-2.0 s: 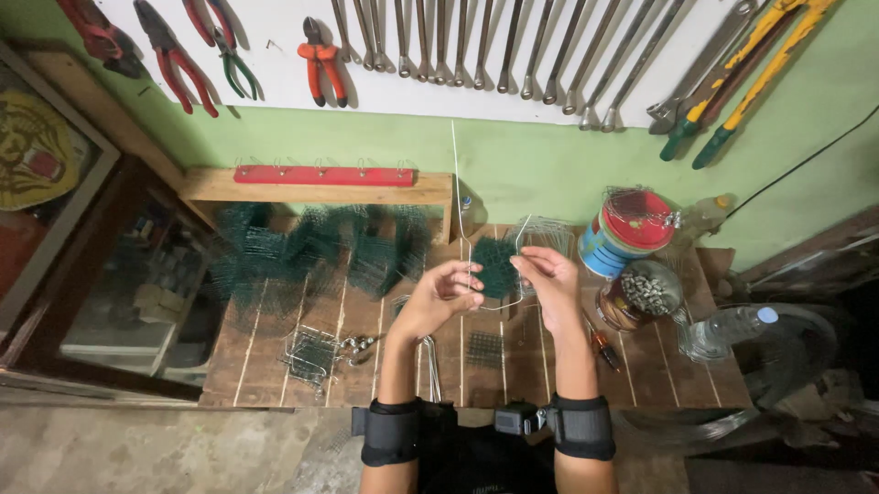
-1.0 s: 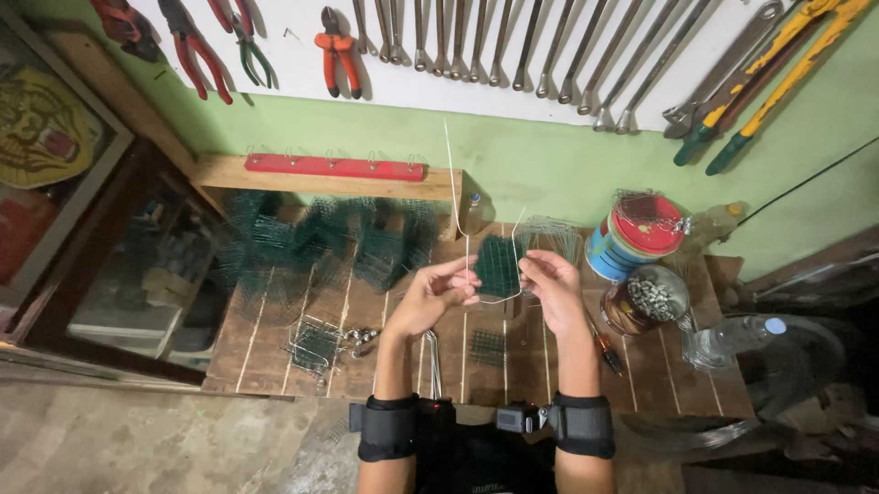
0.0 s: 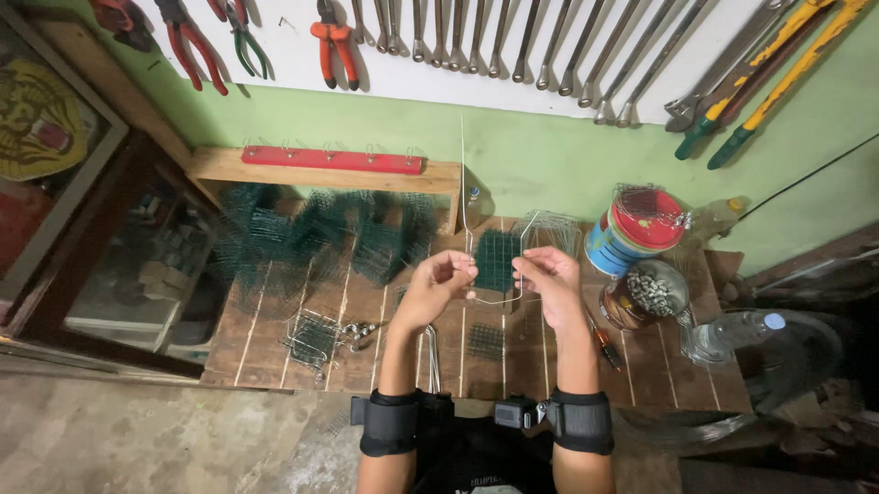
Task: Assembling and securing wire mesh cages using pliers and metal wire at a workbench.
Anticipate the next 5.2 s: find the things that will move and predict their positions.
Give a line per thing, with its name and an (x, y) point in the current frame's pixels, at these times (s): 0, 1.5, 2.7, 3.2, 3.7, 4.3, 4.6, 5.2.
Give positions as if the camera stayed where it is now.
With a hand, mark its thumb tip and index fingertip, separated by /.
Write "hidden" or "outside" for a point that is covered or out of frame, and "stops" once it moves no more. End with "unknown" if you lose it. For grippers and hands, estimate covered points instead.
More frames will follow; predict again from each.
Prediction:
bent wire frame with mesh piece: (492, 274) (488, 256) (479, 242) stops
left hand: (472, 273)/(474, 264) (474, 253)/(476, 233) (482, 266)/(449, 208) (489, 266)/(458, 213) (481, 256)/(450, 211) (481, 258)/(452, 215) (483, 261)/(435, 203) (488, 265)/(478, 222)

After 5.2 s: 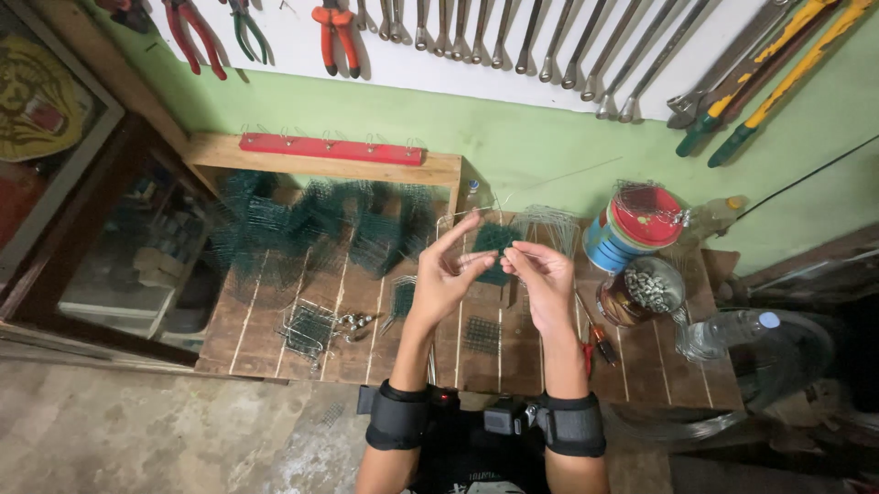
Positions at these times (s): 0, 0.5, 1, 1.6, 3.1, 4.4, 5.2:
left hand: (486, 261)/(477, 217) (485, 256)/(475, 216) (452, 236)/(471, 212) (481, 268)/(467, 209) (480, 269)/(482, 236) (478, 265)/(476, 236) (474, 264)/(472, 235)

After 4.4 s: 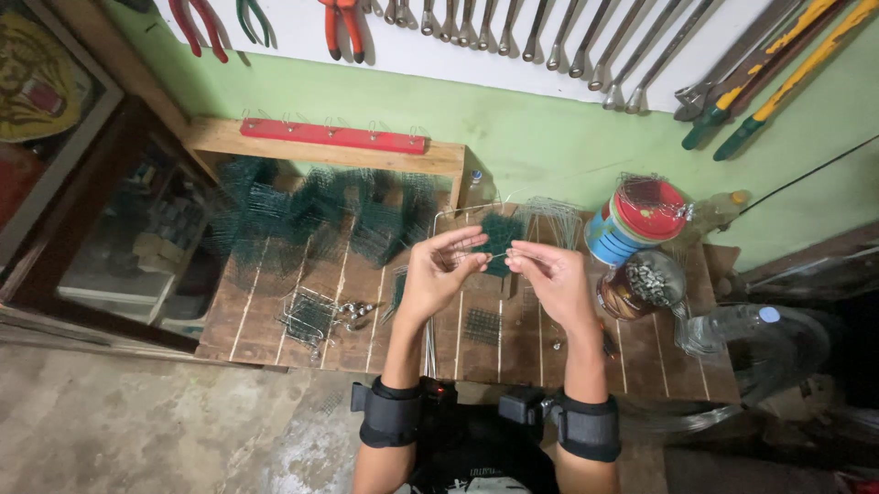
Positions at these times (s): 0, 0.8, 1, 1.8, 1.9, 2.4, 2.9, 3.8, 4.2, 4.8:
bent wire frame with mesh piece: (471, 232) (469, 230) (469, 229) (474, 224) (474, 224) (479, 222) (473, 221) (490, 217) (516, 217) (545, 220)
red-handled long-nose pliers: (586, 342) (586, 342) (586, 342) (586, 342) (586, 342) (586, 342) (586, 342) (589, 332) (575, 302) (619, 263)
left hand: (480, 258)/(479, 227) (476, 256)/(475, 226) (476, 257)/(476, 225) (483, 252)/(482, 220) (485, 252)/(483, 219) (489, 249)/(489, 217) (483, 246)/(481, 216) (499, 243)/(490, 217) (528, 244)/(517, 215) (562, 248)/(553, 218)
right hand: (518, 258)/(513, 243) (510, 261)/(508, 242) (511, 261)/(509, 244) (518, 252)/(520, 236) (521, 251)/(525, 232) (528, 250)/(547, 235) (542, 251)/(555, 231) (561, 338)/(585, 321) (567, 292)/(563, 301) (601, 260)/(587, 264)

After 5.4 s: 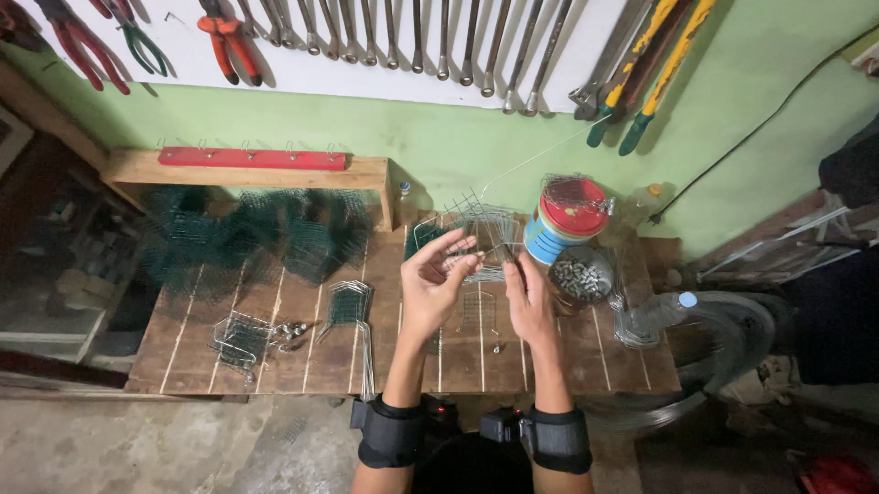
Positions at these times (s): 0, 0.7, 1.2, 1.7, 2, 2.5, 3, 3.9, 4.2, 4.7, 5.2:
bent wire frame with mesh piece: (463, 233) (474, 245) (480, 265) (474, 271) (473, 271) (463, 254) (467, 265) (473, 262) (470, 256) stops
red-handled long-nose pliers: (512, 263) (526, 272) (531, 291) (525, 298) (523, 298) (507, 292) (503, 296) (507, 296) stops
left hand: (471, 259)/(462, 229) (480, 269)/(473, 236) (477, 291)/(478, 259) (468, 295)/(472, 265) (465, 296)/(469, 265) (466, 270)/(463, 248) (466, 277)/(471, 258) (471, 274)/(479, 256) (474, 272)/(472, 249) (472, 271)/(465, 245) (475, 274)/(466, 246)
right hand: (509, 265)/(507, 271) (520, 273)/(525, 276) (521, 294)/(530, 280) (515, 297)/(524, 281) (511, 297)/(520, 284) (488, 295)/(491, 264) (488, 297)/(483, 295) (486, 293)/(489, 292) (487, 293)/(494, 285) (493, 291)/(503, 272) (495, 296)/(506, 267)

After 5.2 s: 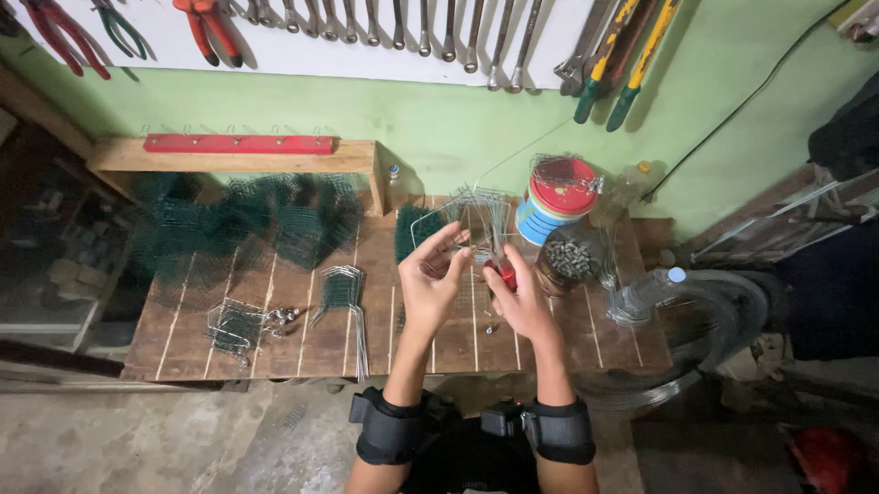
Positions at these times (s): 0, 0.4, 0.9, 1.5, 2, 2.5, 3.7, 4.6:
bent wire frame with mesh piece: (456, 231) (454, 231) (466, 237) (454, 237) (463, 240) (461, 244) (473, 254) (474, 252)
left hand: (466, 251)/(456, 224) (466, 253)/(454, 222) (476, 259)/(467, 227) (463, 263)/(454, 227) (460, 267)/(459, 234) (454, 265)/(455, 238) (466, 271)/(475, 246) (462, 265)/(469, 239)
right hand: (487, 275)/(498, 246) (488, 272)/(506, 245) (497, 268)/(503, 263) (506, 270)/(502, 256) (507, 272)/(504, 255) (501, 271)/(499, 263) (514, 276)/(512, 260) (509, 267)/(508, 256)

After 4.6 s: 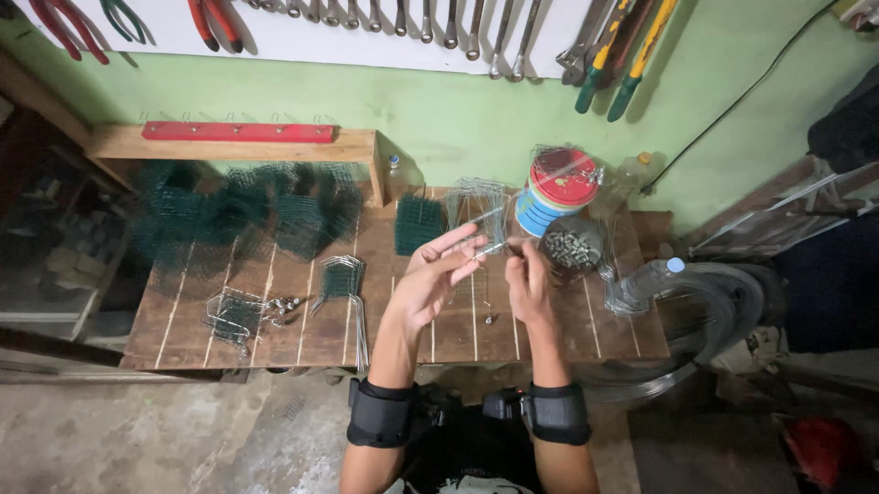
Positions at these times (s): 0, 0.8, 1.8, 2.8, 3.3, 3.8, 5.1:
bent wire frame with mesh piece: (477, 240) (468, 231) (493, 269) (495, 273) (496, 271) (491, 259) (486, 252)
red-handled long-nose pliers: (516, 254) (539, 256) (553, 254) (553, 251) (556, 252) (564, 260) (562, 267)
left hand: (465, 253)/(472, 227) (481, 255)/(467, 262) (474, 264)/(465, 226) (475, 263)/(478, 243) (475, 268)/(474, 247) (475, 255)/(464, 247) (476, 249)/(463, 243)
right hand: (511, 256)/(510, 245) (516, 246)/(513, 247) (527, 244)/(526, 244) (525, 246)/(531, 238) (530, 240)/(533, 231) (540, 244)/(535, 238) (534, 247)/(536, 249)

